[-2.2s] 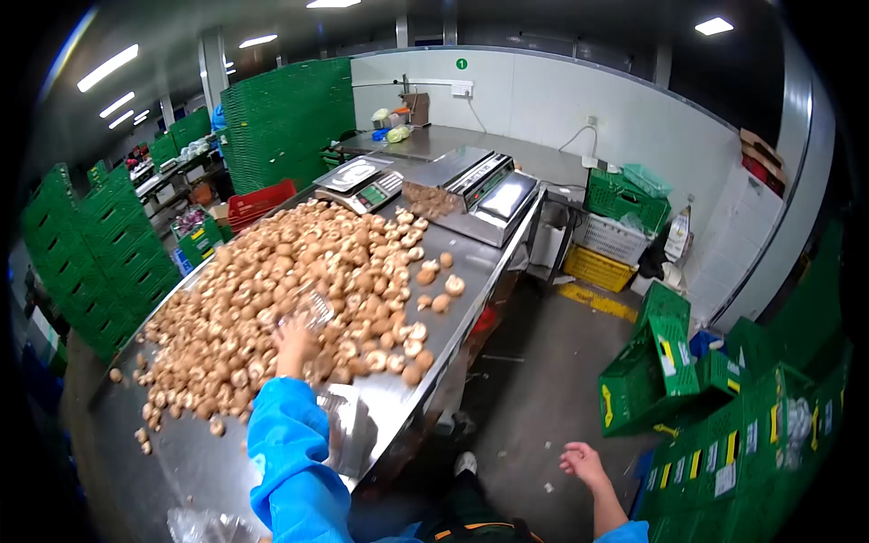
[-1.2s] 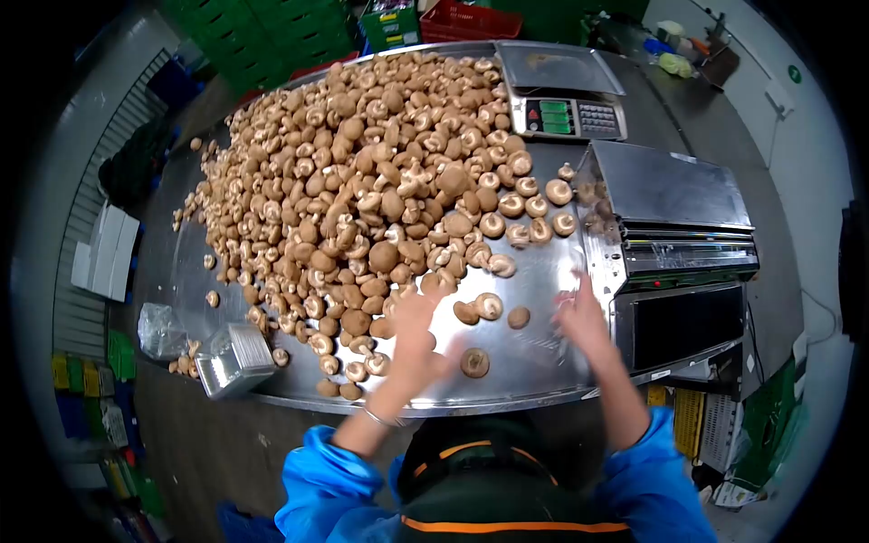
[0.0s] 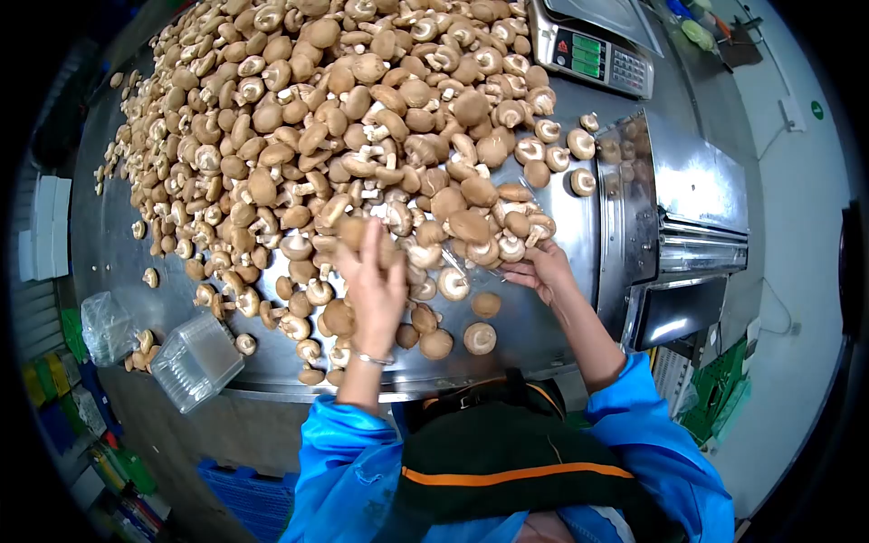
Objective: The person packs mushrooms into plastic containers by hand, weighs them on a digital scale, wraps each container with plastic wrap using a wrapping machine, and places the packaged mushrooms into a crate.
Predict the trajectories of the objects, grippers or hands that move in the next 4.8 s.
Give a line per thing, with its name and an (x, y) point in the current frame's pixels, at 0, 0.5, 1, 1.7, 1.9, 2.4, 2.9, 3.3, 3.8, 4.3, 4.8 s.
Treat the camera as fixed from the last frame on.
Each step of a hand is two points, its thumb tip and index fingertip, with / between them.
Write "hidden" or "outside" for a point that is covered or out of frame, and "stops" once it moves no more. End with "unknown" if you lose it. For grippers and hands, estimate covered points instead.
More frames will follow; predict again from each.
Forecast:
clear plastic mushroom container: (500, 231) (602, 212) (643, 30) (625, 8) (625, 8) (625, 8) (622, 8) stops
large brown mushroom: hidden hidden (540, 101) (540, 101) (540, 101) (540, 101) (540, 101) (542, 97) outside (624, 2) outside
left hand: (403, 258)/(377, 216) (565, 225)/(547, 178) (620, 208)/(620, 191) (580, 188)/(586, 171) (566, 201)/(568, 187) (602, 163)/(601, 136) (579, 128)/(577, 107) (551, 105)/(541, 78) (630, 4)/outside outside (608, 6)/(599, 1)
right hand: (521, 248)/(522, 236) (637, 242)/(617, 225) (660, 54)/(647, 45) (705, 88)/(699, 82) (706, 71)/(701, 64) (656, 35)/(651, 34) (645, 28)/(638, 27) (649, 33)/(641, 30) (650, 33)/(641, 31) (681, 30)/(680, 30) (652, 31)/(646, 24)

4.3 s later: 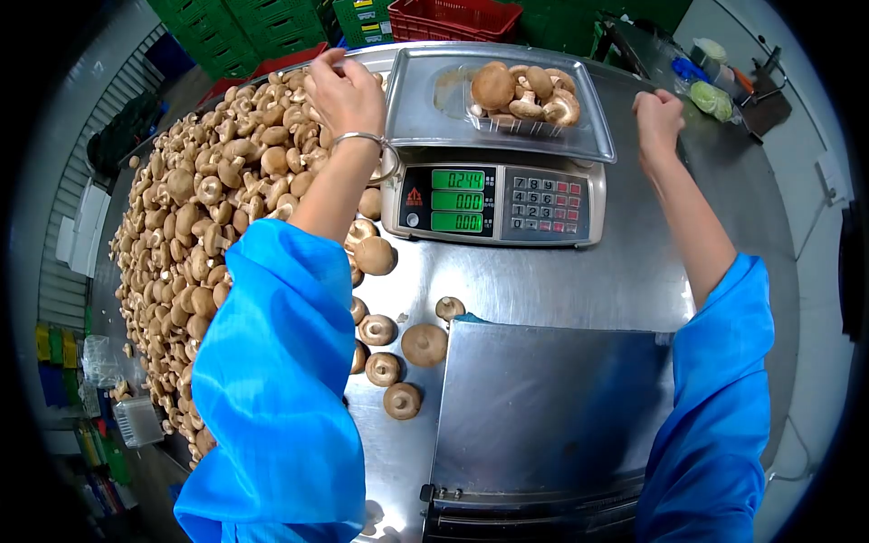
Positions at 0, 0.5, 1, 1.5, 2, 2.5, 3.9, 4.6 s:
clear plastic mushroom container: (524, 98) (524, 95) (641, 406) (655, 476) (651, 446) (656, 435) outside outside
large brown mushroom: (493, 86) (493, 84) (621, 445) (632, 478) (632, 478) (632, 478) outside outside
left hand: (350, 60)/(345, 55) (473, 104)/(469, 97) (576, 482)/(571, 444) (583, 538)/(597, 526) outside/(598, 530) (537, 537)/(505, 539) outside outside
right hand: (643, 98)/(646, 99) (582, 119)/(577, 108) (687, 463)/(692, 443) outside/(697, 533) (709, 498)/(717, 485) (672, 503)/(688, 494) outside outside

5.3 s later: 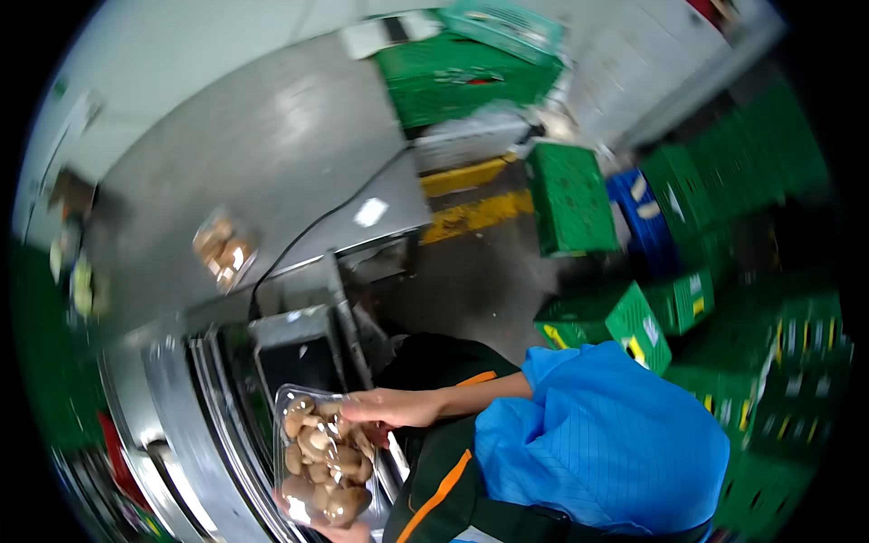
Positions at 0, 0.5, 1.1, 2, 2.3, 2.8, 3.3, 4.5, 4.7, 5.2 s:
clear plastic mushroom container: (326, 455) (488, 379) (556, 298) (151, 255) (191, 286) (205, 218) (227, 155) stops
wrapped pack of mushrooms: (224, 251) (224, 251) (224, 251) (224, 251) (224, 251) (224, 251) (224, 251) (131, 255) (104, 185) (303, 129)
green plastic crate: (604, 330) (604, 330) (619, 321) (601, 96) (369, 26) (271, 110) (242, 131) (262, 150) (262, 150) (273, 147)
white paper label: hidden hidden hidden outside outside (183, 256) (91, 307) hidden hidden hidden
left hand: (317, 476)/(321, 454) (450, 400)/(456, 380) (530, 325)/(520, 322) (135, 266)/(139, 259) (164, 286)/(149, 296) (196, 239)/(197, 240) (98, 232)/(93, 245) (141, 266)/(125, 261) (89, 211)/(91, 214) (251, 215)/(250, 206)
right hand: (345, 415)/(338, 425) (555, 318)/(550, 309) (655, 320)/(651, 319) outside outside (226, 39)/(221, 49) (178, 90)/(184, 93) (251, 122)/(270, 118) (199, 80)/(201, 86) (296, 103)/(296, 119)

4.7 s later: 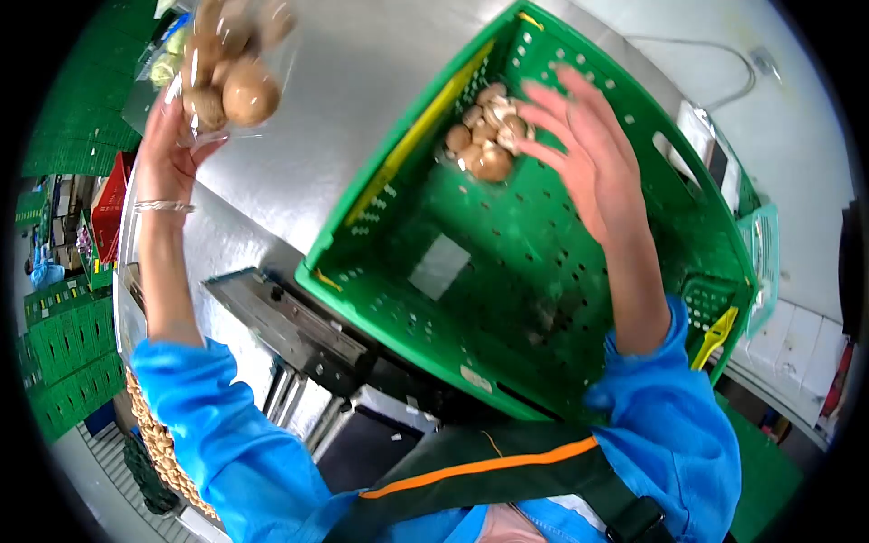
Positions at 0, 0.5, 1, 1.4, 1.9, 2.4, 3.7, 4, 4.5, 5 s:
clear plastic mushroom container: hidden hidden hidden hidden hidden hidden outside outside (248, 490) (241, 482)
wrapped pack of mushrooms: (234, 61) (566, 185) (510, 151) (426, 288) hidden hidden hidden hidden hidden hidden
green plastic crate: (530, 224) (541, 242) (476, 282) (459, 247) (423, 341) (385, 436) stops
left hand: (179, 97)/(190, 78) (469, 394)/(477, 384) (451, 503)/(468, 506) outside outside outside outside outside (293, 500)/(275, 496) (238, 505)/(230, 509)
right hand: (591, 106)/(560, 72) (600, 187)/(578, 186) (520, 156)/(499, 153) (319, 187)/(328, 127) (231, 526)/(229, 528) (320, 519)/(300, 508) (210, 463)/(213, 442) (218, 506)/(208, 480) (275, 497)/(246, 481) (239, 482)/(231, 459)

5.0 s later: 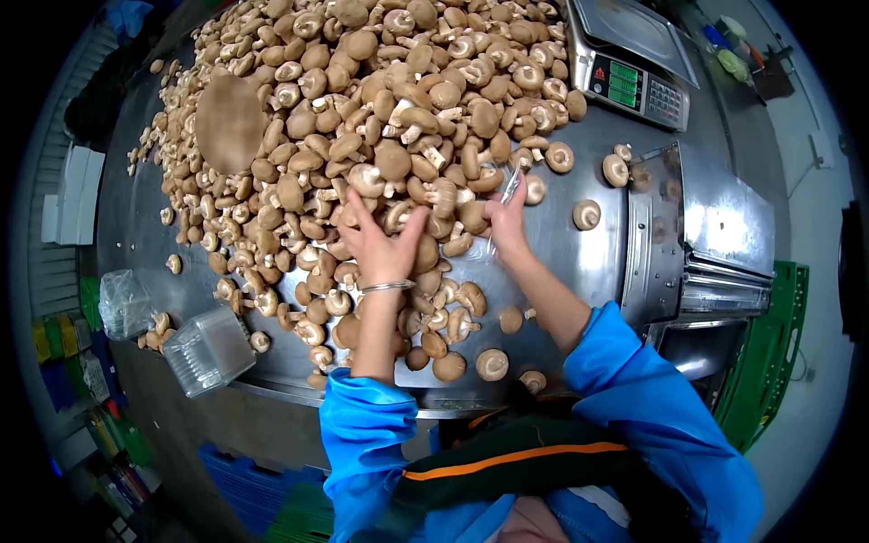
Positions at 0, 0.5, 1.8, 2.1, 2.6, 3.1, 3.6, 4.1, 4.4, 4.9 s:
clear plastic mushroom container: (475, 206) (507, 242) (652, 36) (654, 37) (654, 37) (654, 37) (643, 36) (740, 166) (734, 224) (734, 225)
small brown mushroom: hidden hidden hidden (627, 202) (748, 98) (685, 31) hidden hidden hidden hidden
left hand: (418, 216)/(350, 192) (502, 306)/(518, 274) (550, 224)/(563, 202) (632, 226)/(619, 185) (641, 175)/(638, 150) (672, 63)/(665, 46) (632, 28)/(616, 9) (748, 166)/(736, 129) (742, 237)/(736, 197) (763, 251)/(765, 215)
right hand: (486, 205)/(515, 177) (521, 252)/(521, 238) (658, 49)/(656, 46) (685, 181)/(652, 165) (748, 95)/(746, 92) (684, 24)/(687, 22) (679, 52)/(671, 45) (781, 186)/(769, 171) (781, 249)/(773, 236) (781, 255)/(785, 230)

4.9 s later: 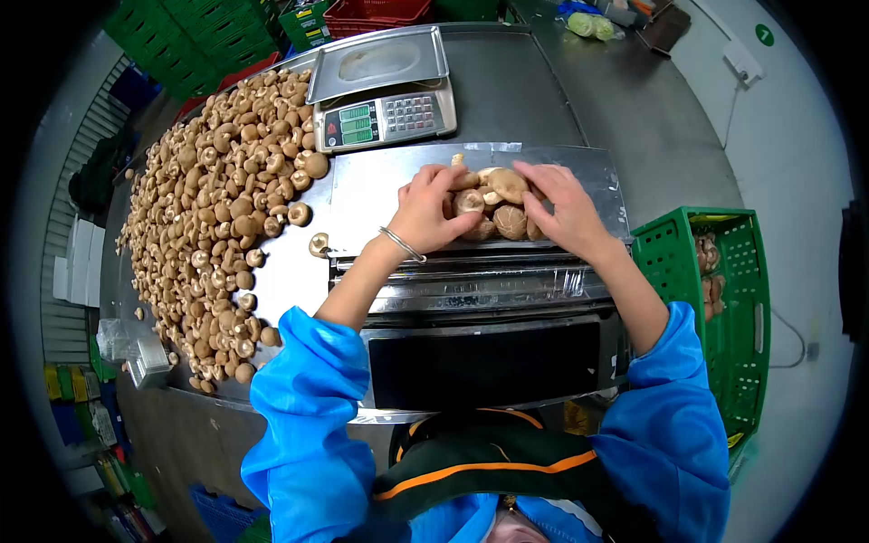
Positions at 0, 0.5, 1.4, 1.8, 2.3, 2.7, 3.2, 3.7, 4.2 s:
clear plastic mushroom container: (492, 204) (480, 204) (498, 195) (498, 195) (498, 195) (516, 204) (516, 345) (479, 426) (508, 456)
left hand: (474, 216)/(464, 166) (444, 170)/(442, 156) (397, 284)/(364, 291) (363, 309)/(350, 330) (431, 129)/(443, 129) (431, 176)/(451, 188) (413, 379)/(421, 378) (372, 422)/(378, 428) (576, 422)/(589, 401)
right hand: (526, 205)/(523, 164) (504, 216)/(504, 167) (561, 281)/(576, 283) (610, 300)/(616, 317) (522, 120)/(520, 134) (555, 176)/(538, 192) (565, 348)/(548, 347) (577, 410)/(568, 425) (596, 456)/(586, 450)

